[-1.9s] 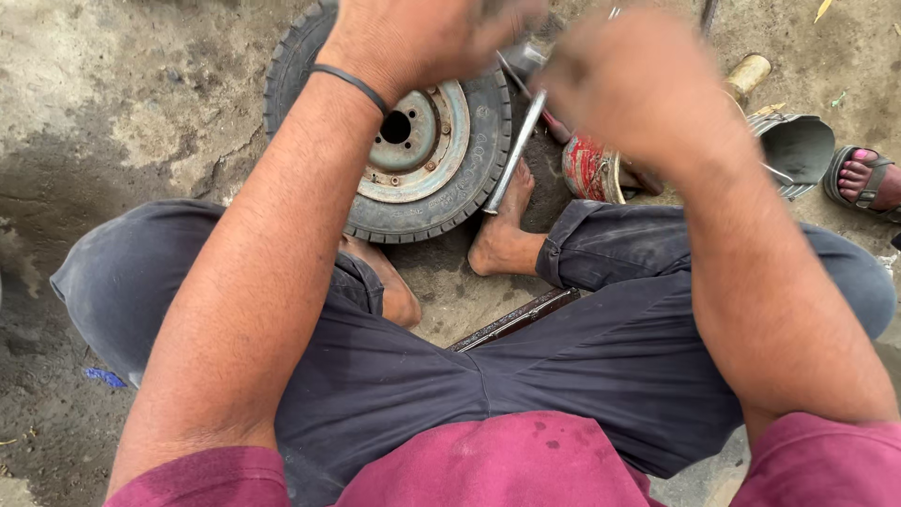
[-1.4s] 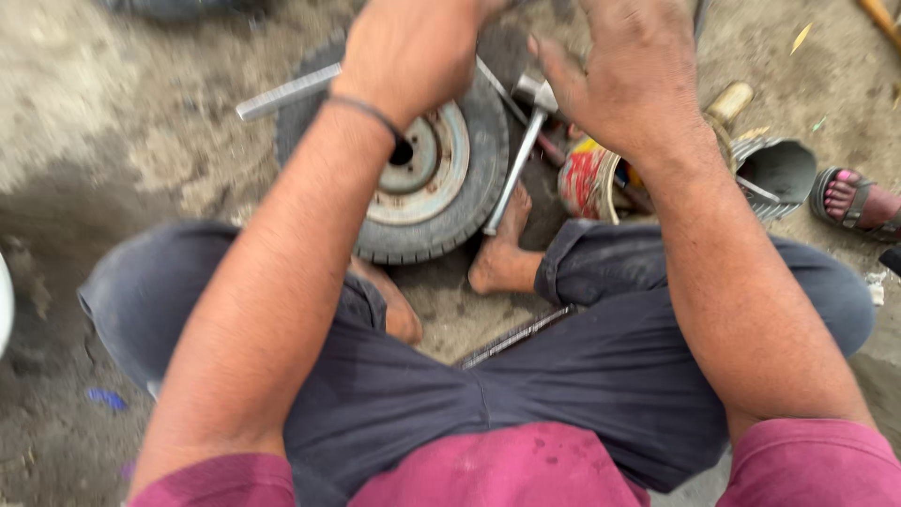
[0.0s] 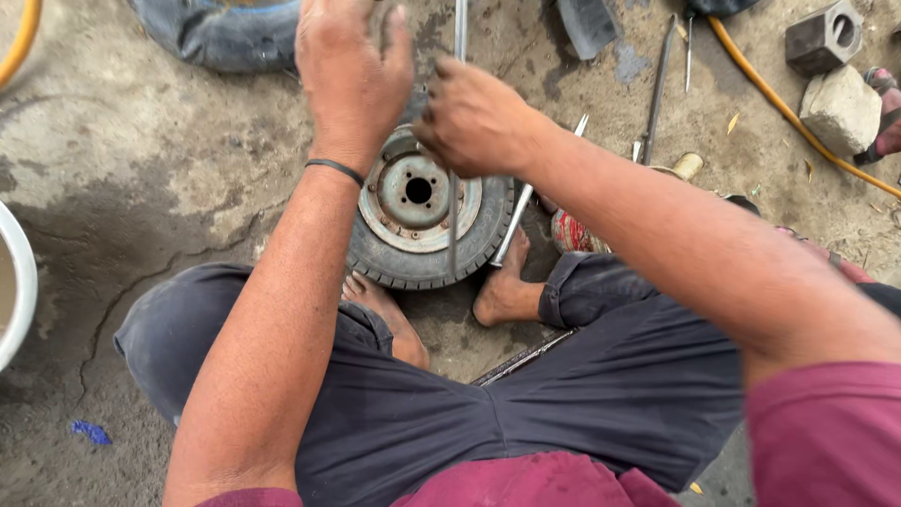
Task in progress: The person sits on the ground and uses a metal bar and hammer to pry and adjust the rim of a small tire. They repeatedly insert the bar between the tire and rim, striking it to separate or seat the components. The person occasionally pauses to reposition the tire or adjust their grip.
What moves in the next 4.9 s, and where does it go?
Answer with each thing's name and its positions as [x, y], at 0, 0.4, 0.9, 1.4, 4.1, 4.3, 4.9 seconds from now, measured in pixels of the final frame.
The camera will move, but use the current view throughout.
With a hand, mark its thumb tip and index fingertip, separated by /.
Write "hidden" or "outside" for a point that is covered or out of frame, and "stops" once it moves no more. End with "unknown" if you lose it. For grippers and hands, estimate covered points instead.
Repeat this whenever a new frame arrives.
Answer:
metal T-handle socket wrench: [458, 120] [430, 122] [438, 115] [399, 91] [483, 231] [474, 206] [430, 207]
left hand: [400, 12]/[386, 5] [487, 99]/[454, 50] [492, 87]/[458, 59] [476, 54]/[461, 50] [364, 88]/[345, 91] [364, 89]/[356, 85] [329, 101]/[321, 105]
right hand: [425, 141]/[457, 142] [449, 118]/[445, 93] [456, 144]/[482, 141] [444, 176]/[446, 195] [482, 237]/[487, 225] [468, 216]/[483, 206] [410, 219]/[415, 212]

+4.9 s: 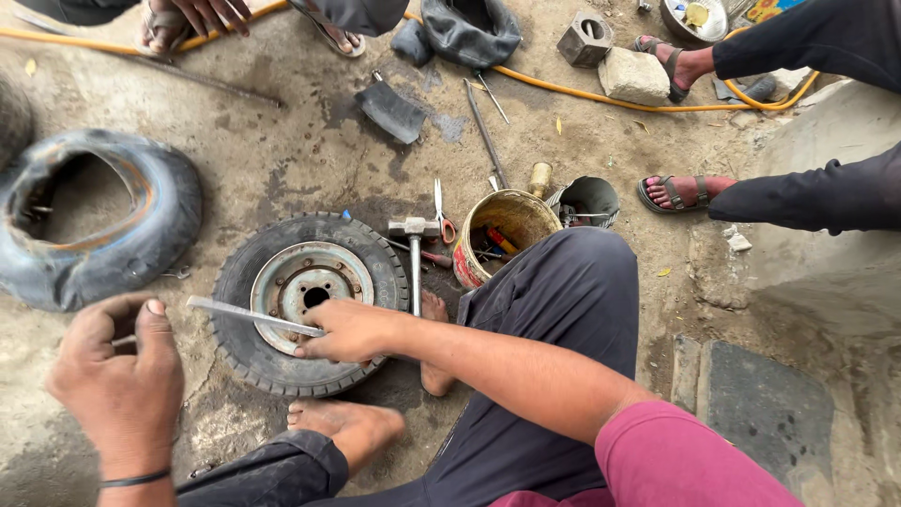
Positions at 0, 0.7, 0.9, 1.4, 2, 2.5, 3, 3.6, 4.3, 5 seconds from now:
metal T-handle socket wrench: [317, 332] [248, 354] [256, 360] [244, 342] [252, 320] [241, 370] [251, 371] [271, 332] [297, 353] [242, 345]
left hand: [155, 309]/[152, 314] [302, 338]/[293, 318] [301, 337]/[293, 339] [256, 327]/[173, 288] [276, 325]/[274, 300] [255, 377]/[276, 350] [283, 334]/[266, 338] [290, 321]/[262, 282] [314, 339]/[332, 336] [223, 295]/[252, 303]
right hand: [298, 354]/[308, 343] [413, 251]/[422, 227] [433, 229]/[437, 226] [817, 174]/[768, 166] [492, 227]/[467, 184] [747, 170]/[664, 169] [843, 173]/[774, 129] [504, 229]/[491, 192] [497, 241]/[490, 209] [549, 211]/[534, 186]

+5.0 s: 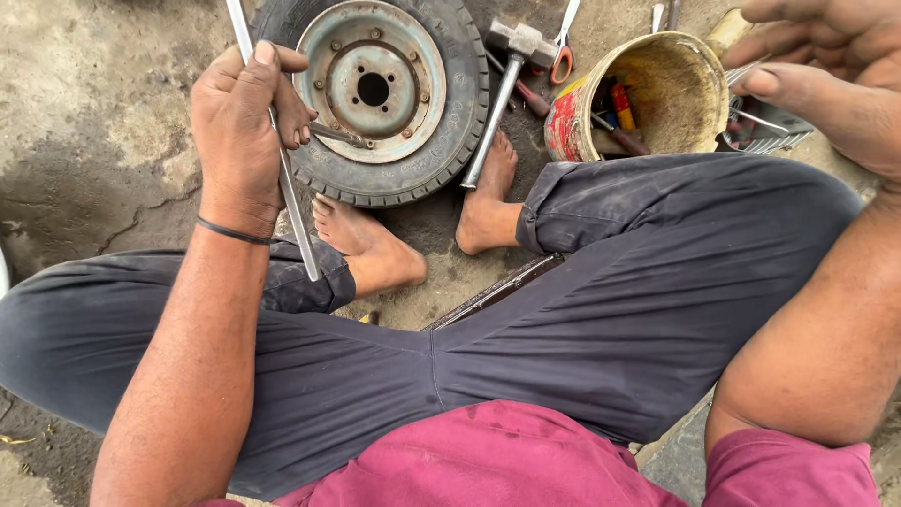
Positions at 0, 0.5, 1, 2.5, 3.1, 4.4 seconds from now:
metal T-handle socket wrench: [275, 124] [232, 115] [232, 156] [307, 132] [309, 111] [306, 107]
left hand: [256, 46]/[293, 71] [202, 42]/[251, 71] [234, 94]/[241, 81] [337, 137]/[334, 92] [318, 141]/[313, 87] [311, 148]/[323, 104]
right hand: [763, 74]/[762, 19] [791, 100]/[797, 31] [687, 128]/[691, 56] outside [723, 114]/[732, 59] outside

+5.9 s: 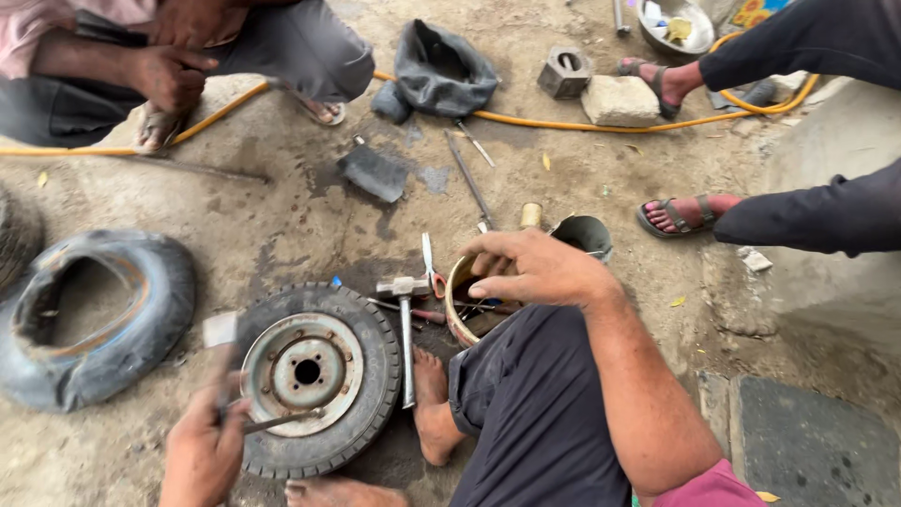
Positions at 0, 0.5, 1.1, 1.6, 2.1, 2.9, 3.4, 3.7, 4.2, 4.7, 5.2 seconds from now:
metal T-handle socket wrench: [225, 415] [222, 420] [227, 428] [235, 447] [236, 441] [274, 415] [192, 441] [166, 455] [155, 443] [160, 430] [169, 414]
left hand: [252, 403]/[229, 365] [243, 399]/[216, 383] [256, 393]/[221, 374] [255, 400]/[202, 389] [283, 404]/[271, 393] [283, 396]/[290, 376] [177, 404]/[203, 397] [144, 414]/[172, 398] [132, 403]/[150, 388] [129, 391]/[151, 387] [129, 384]/[142, 380]
right hand: [474, 293]/[462, 255] [476, 293]/[463, 256] [481, 288]/[467, 253] [485, 285]/[470, 250] [485, 287]/[470, 250] [502, 276]/[484, 244] [515, 258]/[499, 230] [517, 261]/[500, 229] [515, 265]/[494, 230] [542, 259]/[520, 224] [548, 238]/[530, 204]

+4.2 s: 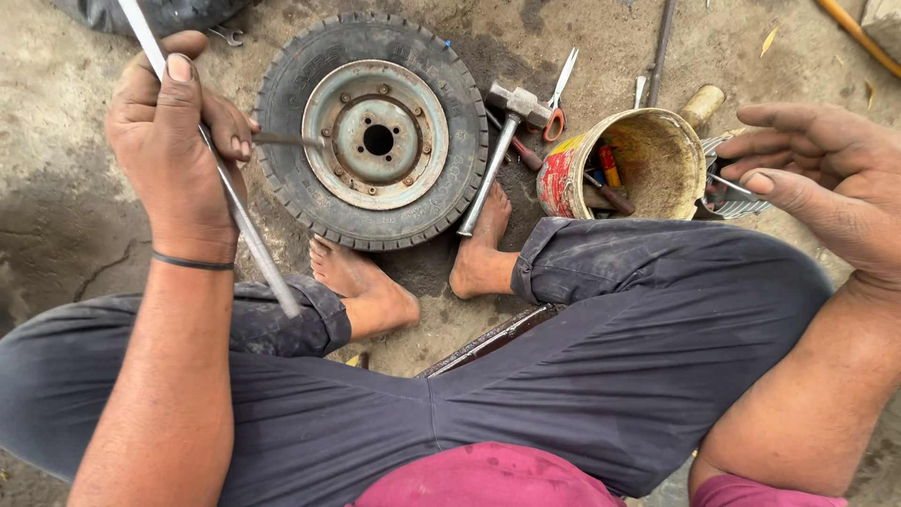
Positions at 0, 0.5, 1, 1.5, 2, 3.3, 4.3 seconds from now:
metal T-handle socket wrench: [206, 137] [214, 125] [223, 108] [297, 134] [248, 111] [289, 69] [348, 49]
left hand: [186, 70]/[210, 62] [185, 50]/[212, 60] [180, 38]/[198, 42] [320, 90]/[314, 71] [276, 76]/[252, 62] outside/[307, 8] outside
right hand: [750, 177]/[750, 110] [757, 181]/[761, 118] [778, 157]/[786, 96] [672, 151]/[674, 94] [630, 52]/outside [368, 85]/[401, 74] [377, 176]/[394, 191]

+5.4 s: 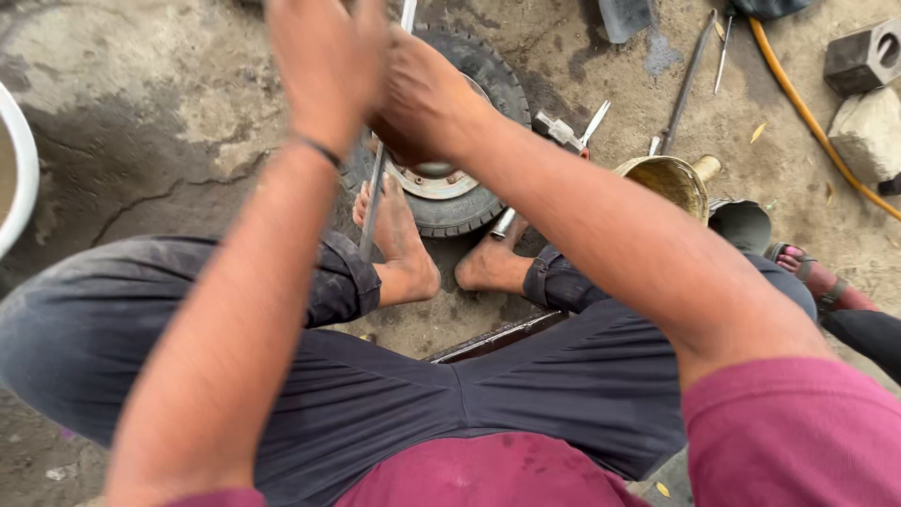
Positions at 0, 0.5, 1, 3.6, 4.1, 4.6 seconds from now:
metal T-handle socket wrench: [391, 99] [389, 85] [418, 68] hidden [446, 73] [433, 9]
right hand: [389, 120]/[393, 114] [419, 77]/[418, 63] unknown

